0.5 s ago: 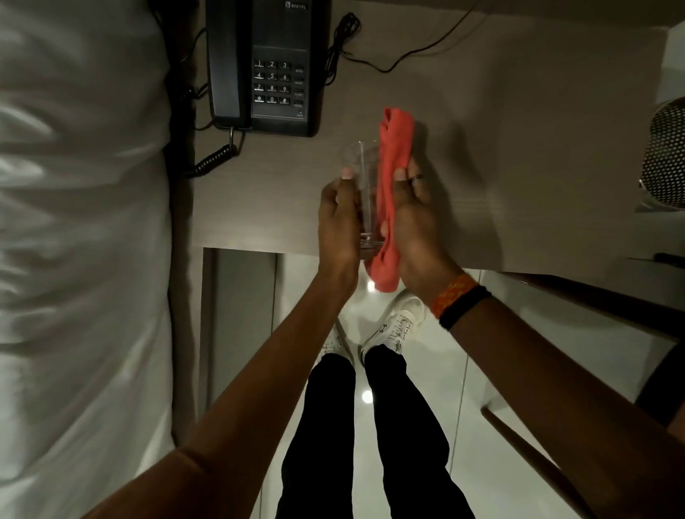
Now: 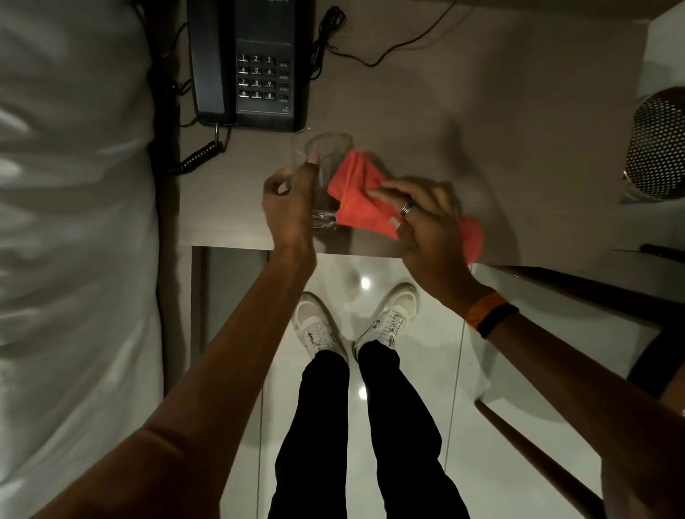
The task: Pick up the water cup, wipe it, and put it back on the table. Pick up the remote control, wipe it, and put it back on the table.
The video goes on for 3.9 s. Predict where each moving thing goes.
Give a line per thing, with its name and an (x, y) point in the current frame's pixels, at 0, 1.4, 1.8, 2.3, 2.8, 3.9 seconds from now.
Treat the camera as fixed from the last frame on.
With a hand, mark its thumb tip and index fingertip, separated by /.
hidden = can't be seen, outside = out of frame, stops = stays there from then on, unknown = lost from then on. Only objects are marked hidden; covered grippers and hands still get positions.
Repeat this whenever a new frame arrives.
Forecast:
clear drinking glass: (324, 180) (537, 24) (531, 20) stops
red cleaning rag: (391, 205) (387, 247) (387, 247) (387, 247) (387, 247) hidden
left hand: (316, 165)/(301, 178) (538, 64)/(519, 26) (523, 65)/(508, 25) (509, 87)/(483, 30) (331, 168)/(283, 125) outside
right hand: (394, 225)/(370, 200) (517, 61)/(531, 37) (510, 61)/(528, 32) (500, 92)/(553, 39) (338, 167)/(347, 107) outside

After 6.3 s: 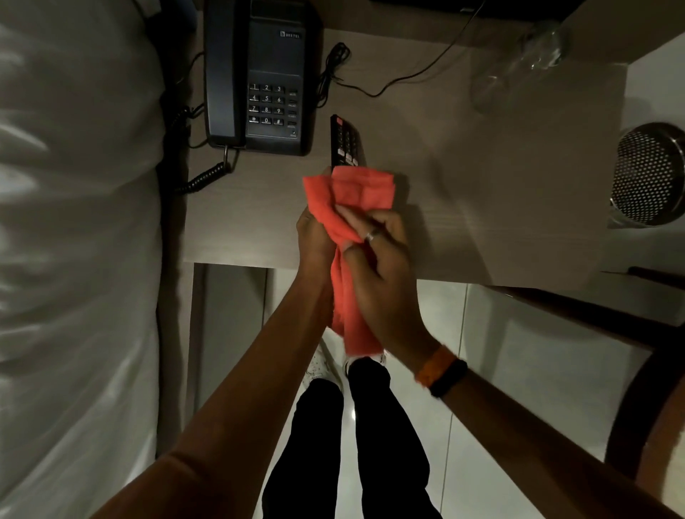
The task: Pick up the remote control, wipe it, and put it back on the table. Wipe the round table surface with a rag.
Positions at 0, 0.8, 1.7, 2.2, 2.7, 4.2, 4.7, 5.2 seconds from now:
red cleaning rag: (351, 246) (432, 188) (365, 263) (403, 241) (418, 257) (403, 240) (402, 242) (679, 370)
black remote control: (345, 158) (365, 213) (358, 182) (334, 194) (370, 198) (543, 170) stops
left hand: (335, 210)/(350, 220) (386, 231)/(352, 195) (324, 190)/(366, 192) (325, 201)/(325, 173) (394, 224)/(365, 193) (388, 250)/(390, 222) (371, 249)/(383, 230) (636, 359)/(658, 351)
right hand: (350, 240)/(342, 211) (436, 112)/(422, 132) (374, 243)/(349, 220) (400, 197)/(392, 199) (405, 209)/(396, 184) (419, 268)/(418, 238) (409, 249)/(405, 233) outside

